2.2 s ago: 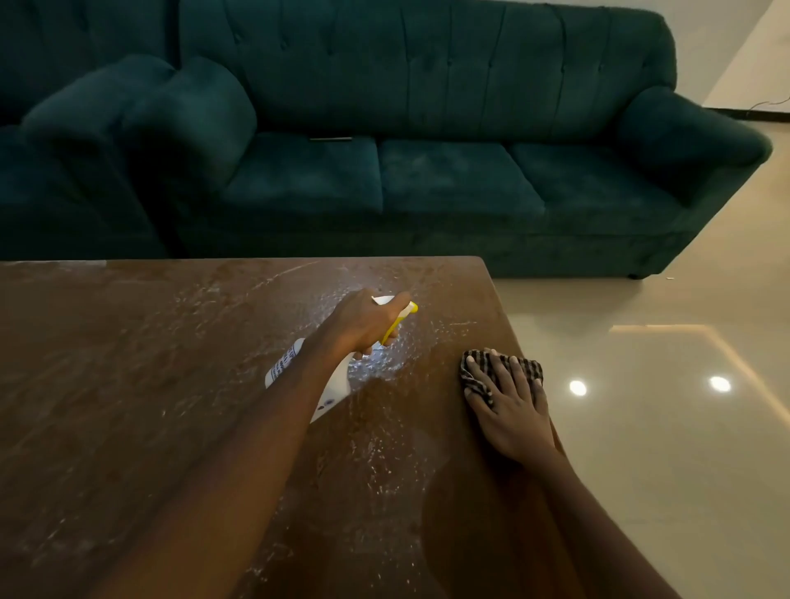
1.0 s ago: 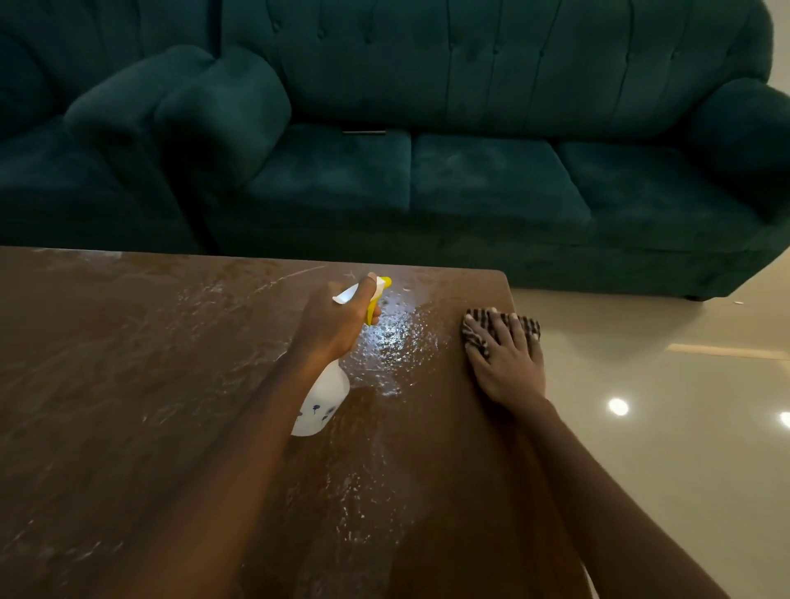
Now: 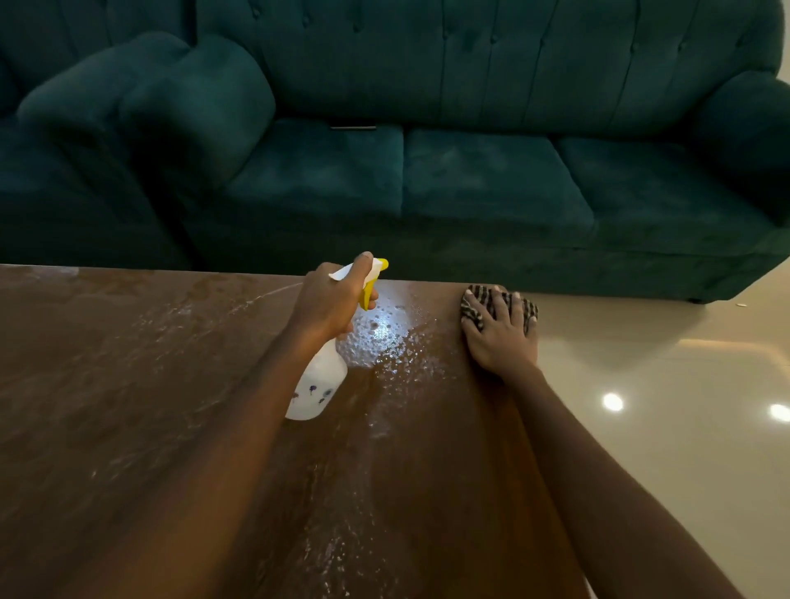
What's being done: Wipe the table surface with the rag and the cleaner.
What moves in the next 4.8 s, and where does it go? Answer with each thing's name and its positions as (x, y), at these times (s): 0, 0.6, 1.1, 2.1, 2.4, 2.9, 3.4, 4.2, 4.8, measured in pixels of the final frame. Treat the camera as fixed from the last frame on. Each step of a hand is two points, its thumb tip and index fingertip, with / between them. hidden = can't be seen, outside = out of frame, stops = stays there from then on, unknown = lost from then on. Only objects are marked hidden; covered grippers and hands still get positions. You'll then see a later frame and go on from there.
white spray bottle with yellow nozzle: (326, 348) (316, 346) (294, 354) (209, 354) (174, 353) (169, 350) (143, 359) (82, 359) (91, 359)
dark checkered rag: (499, 309) (467, 336) (434, 296) (431, 298) (377, 284) (396, 321) (334, 293) (252, 283) (308, 291)
left hand: (364, 251)/(372, 284) (328, 245)/(348, 280) (325, 253)/(332, 289) (250, 258)/(244, 288) (178, 249)/(203, 294) (173, 247)/(198, 286) (171, 251)/(191, 302) (107, 255)/(119, 299) (98, 256)/(140, 308)
right hand: (465, 316)/(471, 290) (443, 355)/(440, 322) (403, 310)/(400, 282) (399, 310)/(405, 284) (337, 294)/(348, 270) (372, 336)/(378, 305) (304, 308)/(308, 281) (211, 301)/(221, 276) (272, 306)/(282, 278)

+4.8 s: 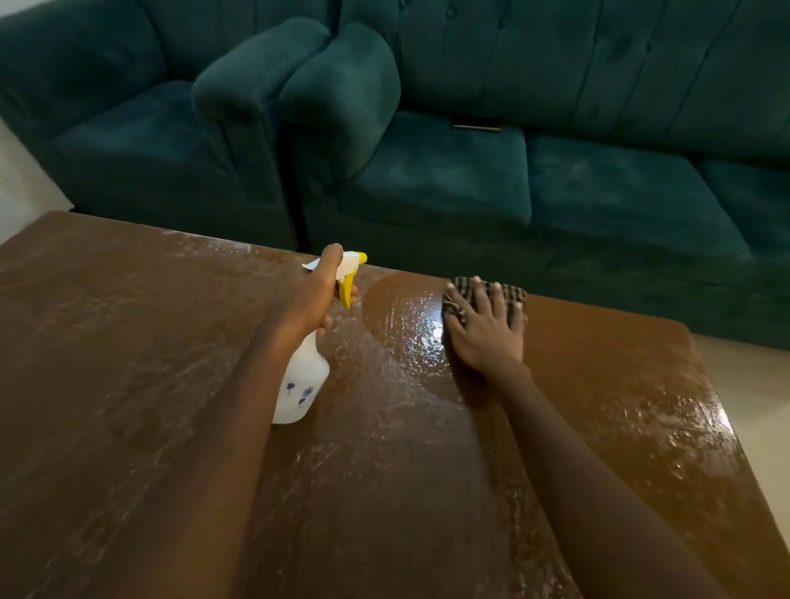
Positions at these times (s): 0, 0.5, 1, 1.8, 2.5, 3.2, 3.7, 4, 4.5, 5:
white spray bottle with yellow nozzle: (310, 346) (329, 357) (391, 525) (332, 531) (316, 531) (319, 534) (312, 536) (323, 529) (328, 543) outside
dark checkered rag: (484, 301) (519, 363) (613, 415) (606, 431) (601, 468) (574, 497) (483, 497) (569, 485) (638, 544) (668, 581)
left hand: (332, 246)/(349, 300) (368, 258)/(368, 305) (484, 411)/(456, 450) (405, 409)/(389, 434) (367, 398)/(373, 421) (376, 403)/(378, 440) (366, 406)/(369, 444) (385, 411)/(376, 460) (418, 432)/(414, 462) outside
right hand: (447, 312)/(453, 282) (492, 382)/(486, 344) (576, 432)/(573, 388) (554, 433)/(561, 394) (556, 485)/(558, 430) (549, 532)/(534, 463) (462, 545)/(442, 478) (538, 497)/(533, 447) (596, 554)/(601, 498) (616, 595)/(617, 528)

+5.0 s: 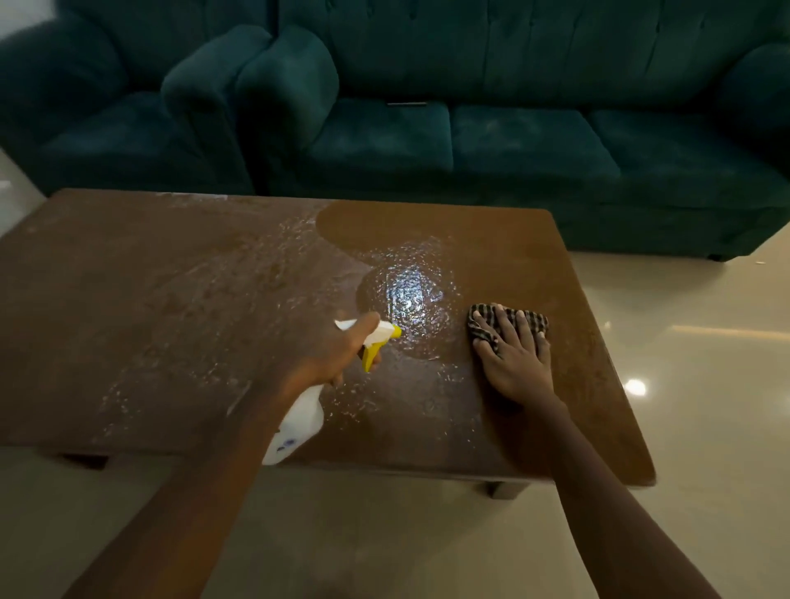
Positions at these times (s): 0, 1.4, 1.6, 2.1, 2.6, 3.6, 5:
white spray bottle with yellow nozzle: (311, 395) (253, 490) (266, 488) (207, 539) (180, 556) (107, 522) (96, 530)
dark checkered rag: (507, 327) (425, 417) (505, 403) (438, 391) (434, 388) (338, 373) (333, 369)
left hand: (373, 307)/(373, 357) (292, 379)/(303, 417) (300, 383)/(319, 415) (260, 438)/(276, 476) (220, 455)/(246, 484) (144, 412)/(176, 436) (137, 417)/(158, 454)
right hand: (478, 340)/(481, 310) (408, 453)/(396, 407) (479, 423)/(483, 379) (410, 412)/(406, 371) (403, 409)/(404, 369) (306, 396)/(317, 352) (302, 395)/(311, 351)

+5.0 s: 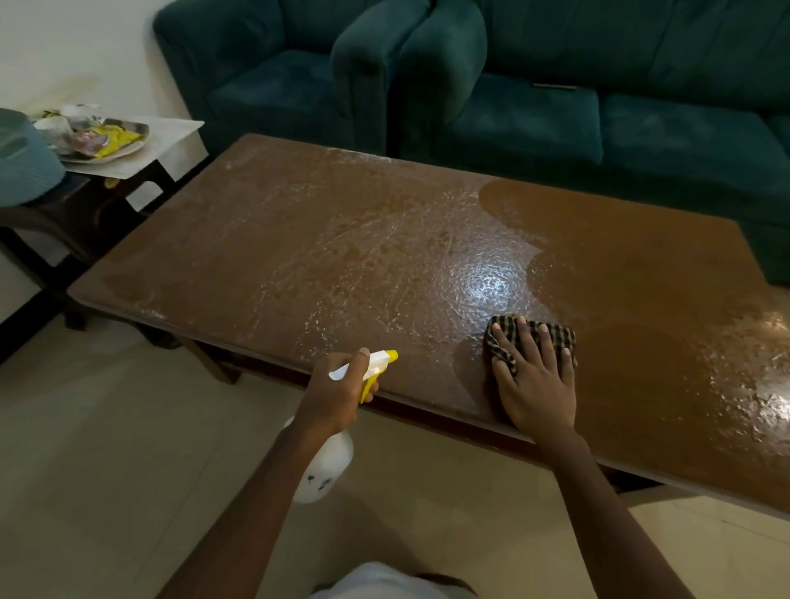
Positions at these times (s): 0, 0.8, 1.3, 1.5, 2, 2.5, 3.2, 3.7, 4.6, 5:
white spray bottle with yellow nozzle: (332, 433) (314, 430) (310, 429) (306, 435) (305, 439) (318, 415) (321, 347) (338, 329) (377, 285) (376, 263)
dark checkered rag: (530, 342) (519, 345) (519, 344) (519, 343) (519, 343) (519, 343) (423, 317) (553, 308) (516, 241) (517, 269)
left hand: (365, 347)/(377, 383) (344, 354)/(360, 388) (337, 359)/(354, 390) (332, 366)/(348, 394) (332, 370)/(351, 396) (353, 329)/(367, 360) (335, 255)/(354, 289) (369, 242)/(381, 282) (408, 205)/(411, 244) (407, 185)/(410, 226)
right hand: (499, 360)/(501, 321) (485, 358)/(490, 322) (486, 357)/(489, 322) (484, 357)/(488, 322) (484, 357)/(488, 322) (490, 360)/(492, 320) (395, 343)/(390, 310) (521, 318)/(526, 289) (484, 246)/(489, 226) (503, 285)/(498, 257)

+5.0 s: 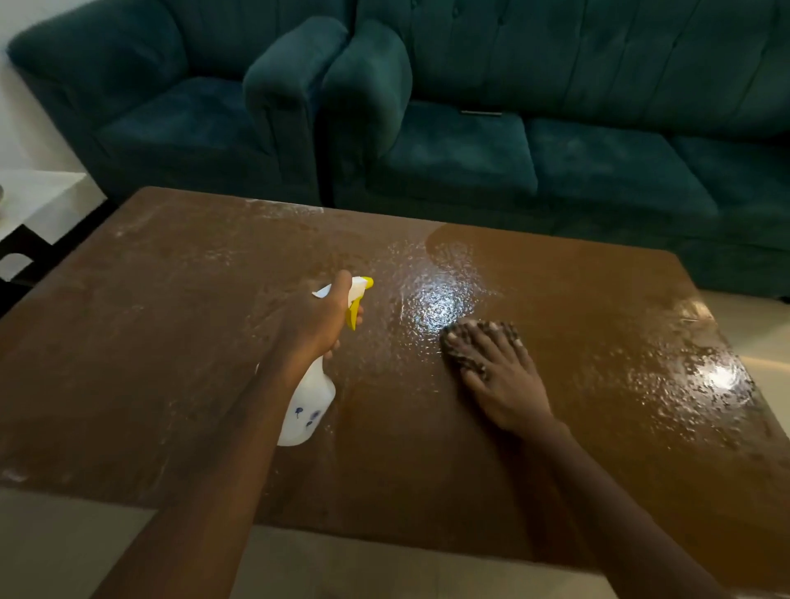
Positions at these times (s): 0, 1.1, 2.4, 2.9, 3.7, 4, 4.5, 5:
white spray bottle with yellow nozzle: (316, 367) (318, 306) (301, 265) (298, 264) (242, 253) (226, 253) stops
dark checkered rag: (481, 345) (479, 278) (427, 219) (452, 255) (424, 231) (401, 217) (337, 249) (341, 216)
left hand: (344, 268)/(354, 311) (351, 225)/(355, 257) (308, 182)/(324, 222) (298, 183)/(316, 218) (274, 179)/(278, 216) (228, 173)/(248, 211) (213, 171)/(237, 215) (221, 174)/(243, 216)
right hand: (468, 366)/(458, 329) (454, 288)/(455, 263) (399, 223)/(402, 208) (436, 265)/(436, 244) (399, 240)/(401, 222) (373, 222)/(381, 206) (323, 271)/(314, 247) (315, 226)/(318, 207)

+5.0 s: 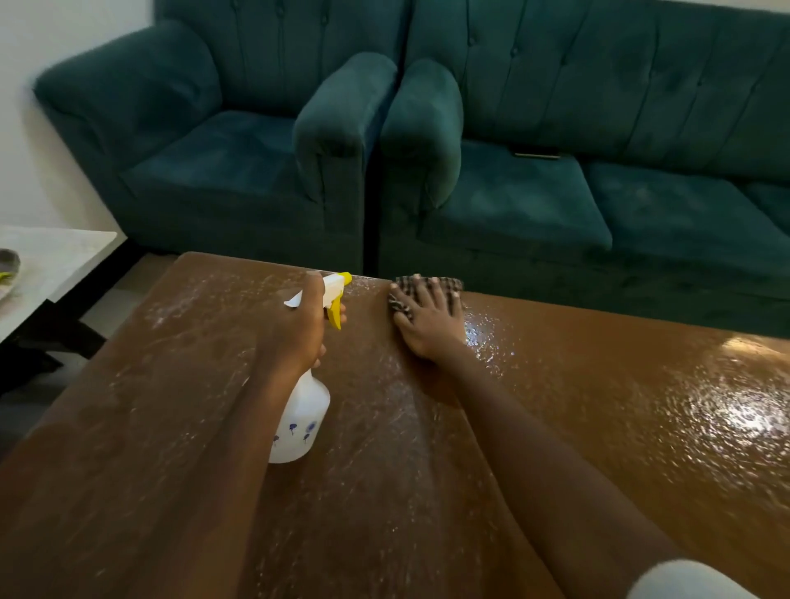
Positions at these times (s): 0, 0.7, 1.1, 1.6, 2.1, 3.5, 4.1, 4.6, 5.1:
white spray bottle with yellow nozzle: (306, 374) (306, 375) (319, 461) (299, 556) (251, 547) (221, 566) (246, 539) outside outside
dark checkered rag: (426, 298) (510, 337) (531, 407) (553, 428) (457, 407) (397, 382) (483, 488) (512, 577) (512, 565)
left hand: (309, 271)/(324, 313) (315, 267)/(330, 313) (378, 345)/(358, 369) (386, 434)/(368, 455) (286, 404)/(320, 451) (235, 410)/(299, 449) (284, 398)/(306, 443) (333, 506)/(345, 533) outside
right hand: (396, 311)/(396, 284) (483, 351)/(483, 317) (505, 427)/(494, 384) (525, 448)/(517, 405) (416, 426)/(417, 383) (368, 404)/(361, 366) (457, 522)/(454, 458) outside/(465, 533) outside/(465, 531)

